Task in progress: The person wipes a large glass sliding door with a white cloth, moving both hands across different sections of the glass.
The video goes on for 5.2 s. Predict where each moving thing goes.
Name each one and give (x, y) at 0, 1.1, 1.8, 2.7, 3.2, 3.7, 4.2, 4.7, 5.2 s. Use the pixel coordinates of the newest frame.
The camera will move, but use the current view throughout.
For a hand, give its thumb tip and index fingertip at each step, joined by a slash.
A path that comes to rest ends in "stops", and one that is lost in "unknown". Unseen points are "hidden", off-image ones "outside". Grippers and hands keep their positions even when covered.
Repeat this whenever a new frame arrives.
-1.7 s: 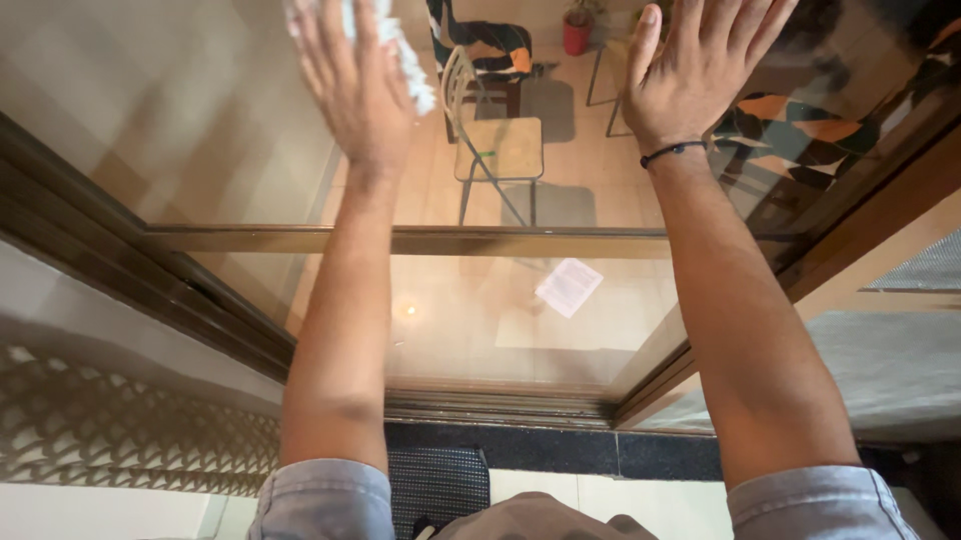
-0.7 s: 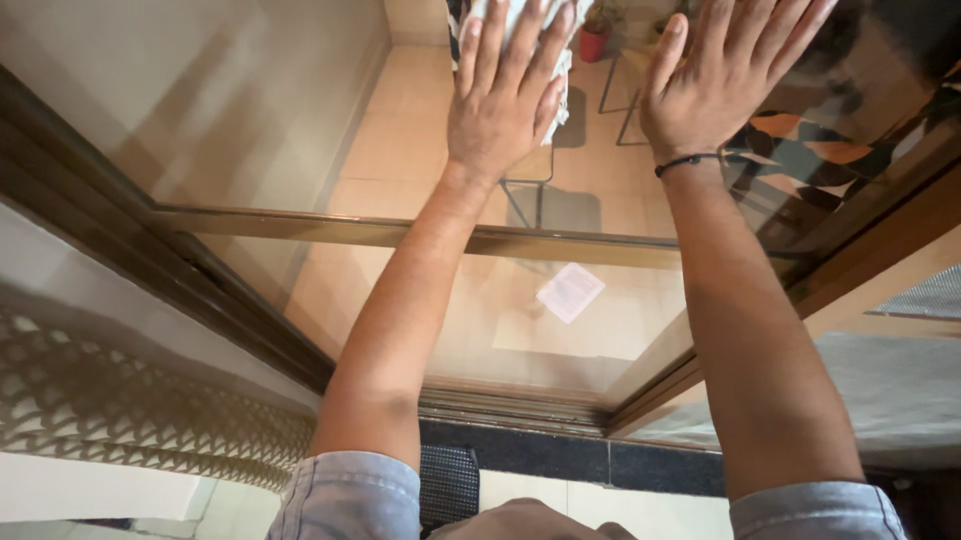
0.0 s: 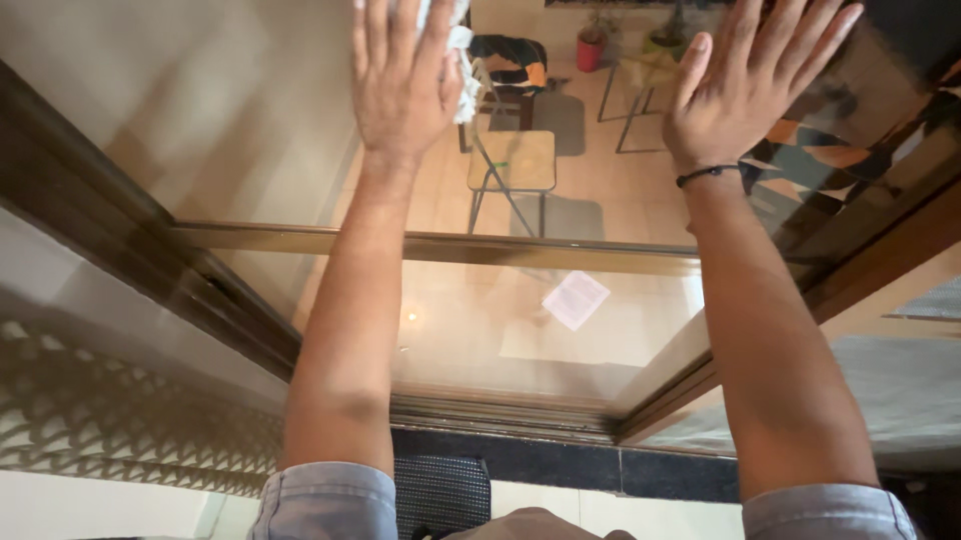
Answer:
white cloth: (423, 45) (375, 19) (371, 27) (422, 39) (317, 19) (258, 15) (328, 16) (363, 24) (366, 20)
left hand: (446, 50)/outside (406, 44)/outside (404, 50)/outside (451, 53)/outside (344, 11)/outside (284, 14)/outside (356, 13)/outside (392, 24)/outside (390, 27)/outside
right hand: (706, 37)/outside (596, 35)/outside (486, 48)/outside (488, 50)/outside (495, 58)/outside (497, 55)/outside (494, 58)/outside (495, 57)/outside (408, 101)/(385, 49)

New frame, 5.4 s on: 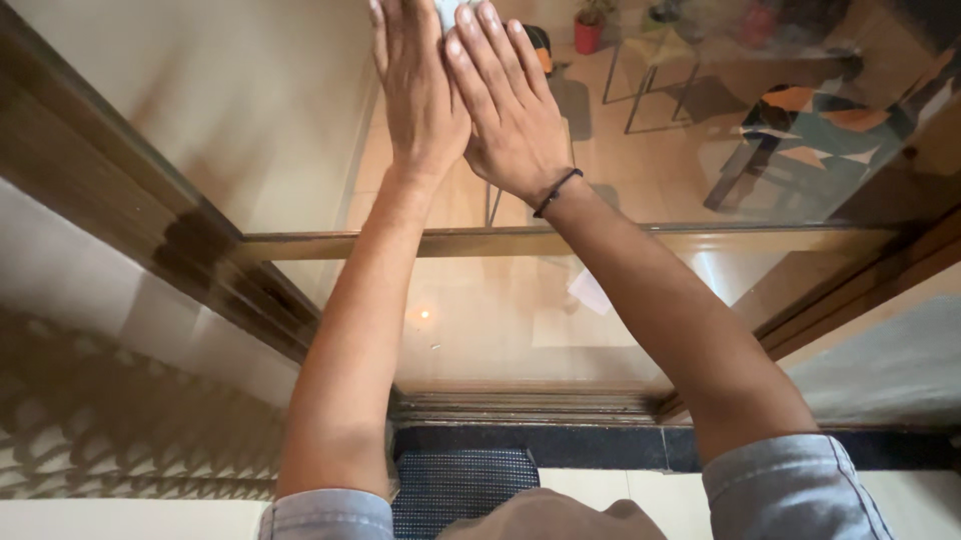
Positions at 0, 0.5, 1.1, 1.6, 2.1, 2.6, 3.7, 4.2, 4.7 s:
white cloth: (458, 37) (555, 48) (580, 39) (679, 17) (781, 40) (863, 59) (605, 36) (670, 6) (654, 27)
left hand: (459, 36)/outside (470, 39)/outside outside outside outside outside outside stops
right hand: (472, 95)/(454, 38) (487, 61)/outside (521, 45)/outside (620, 7)/outside unknown

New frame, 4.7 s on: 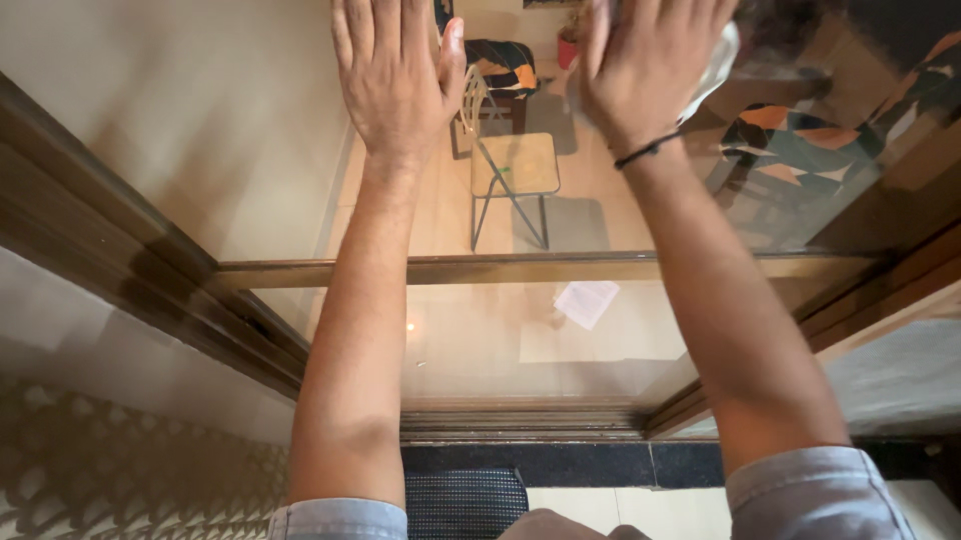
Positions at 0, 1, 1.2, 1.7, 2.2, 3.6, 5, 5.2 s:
white cloth: (659, 59) (630, 95) (637, 85) (680, 41) outside (536, 65) outside outside
left hand: (454, 24)/outside (454, 25)/outside (454, 25)/outside (455, 24)/outside (451, 27)/outside (447, 28)/outside (439, 37)/outside (437, 39)/outside

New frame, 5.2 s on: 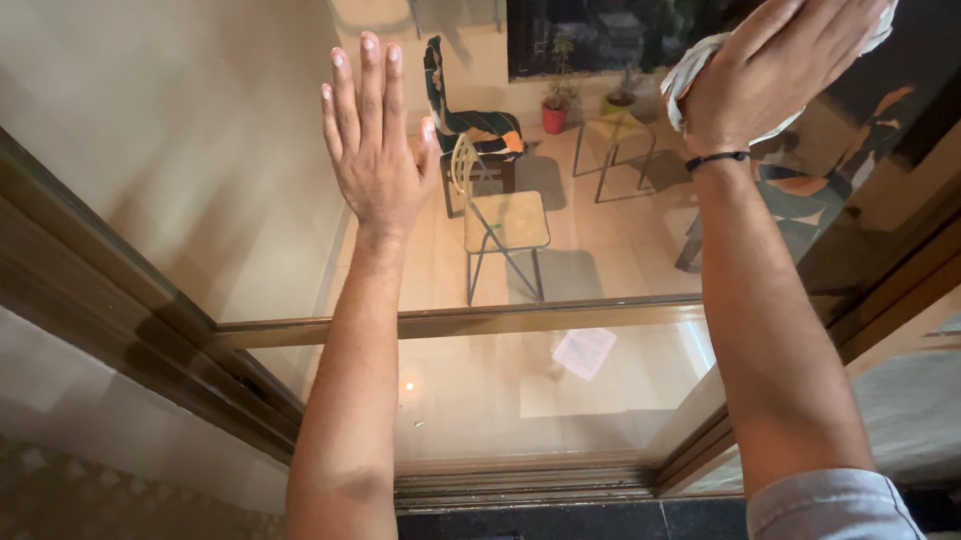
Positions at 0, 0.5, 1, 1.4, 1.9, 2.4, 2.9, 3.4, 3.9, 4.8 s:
white cloth: (773, 66) (768, 68) (628, 64) (527, 78) (530, 69) (540, 72) (605, 14) outside outside outside
right hand: (786, 6)/outside (769, 2)/outside (559, 45)/(551, 5) (479, 97)/(446, 44) (482, 84)/(449, 29) (479, 76)/(453, 8) (537, 7)/outside outside outside outside

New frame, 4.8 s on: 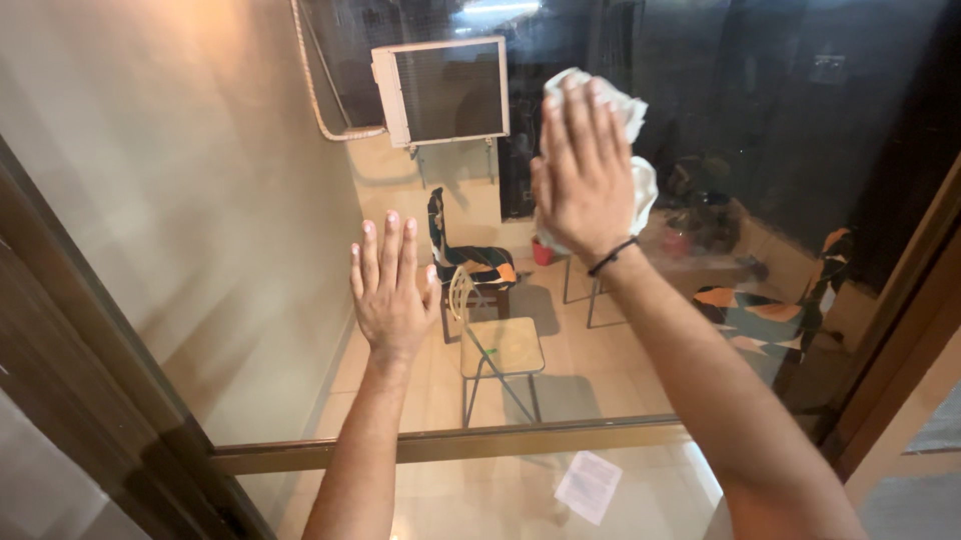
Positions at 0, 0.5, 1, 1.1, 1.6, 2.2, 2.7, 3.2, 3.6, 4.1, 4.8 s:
white cloth: (596, 158) (581, 169) (580, 171) (577, 170) (571, 177) (606, 162) (681, 136) (747, 143) (783, 149) (793, 137) (704, 138)
left hand: (430, 268)/(409, 221) (433, 252)/(409, 213) (496, 184)/(483, 119) (495, 185)/(482, 120) (486, 193)/(472, 131) unknown
right hand: (542, 157)/(558, 95) (525, 173)/(530, 113) (525, 176)/(532, 116) (524, 177)/(531, 117) (521, 182)/(523, 122) (557, 159)/(564, 94) (650, 120)/(681, 54) (729, 116)/(782, 58) (773, 122)/(830, 68) (777, 111)/(834, 53) (639, 119)/(678, 54)

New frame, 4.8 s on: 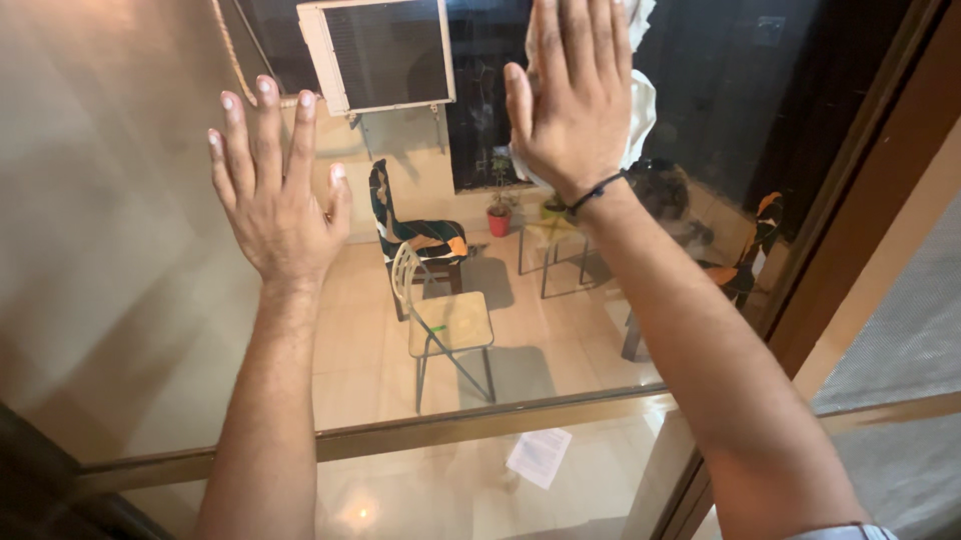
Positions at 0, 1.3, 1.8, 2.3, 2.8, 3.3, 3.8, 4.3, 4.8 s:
white cloth: (589, 87) (602, 92) (664, 65) (593, 79) (515, 124) (455, 200) (428, 254) (403, 268) (403, 271)
left hand: (338, 173)/(305, 94) (325, 172)/(301, 99) (330, 175)/(305, 103) (334, 175)/(307, 100) (330, 177)/(301, 103) (345, 181)/(324, 113) (360, 188)/(345, 125) (381, 238)/(378, 183) (362, 245)/(385, 230)
right hand: (519, 66)/outside (562, 54)/outside outside (536, 43)/outside (434, 137)/(466, 48) (371, 222)/(397, 143) (351, 275)/(377, 203) (353, 291)/(380, 222) (563, 184)/(589, 141)

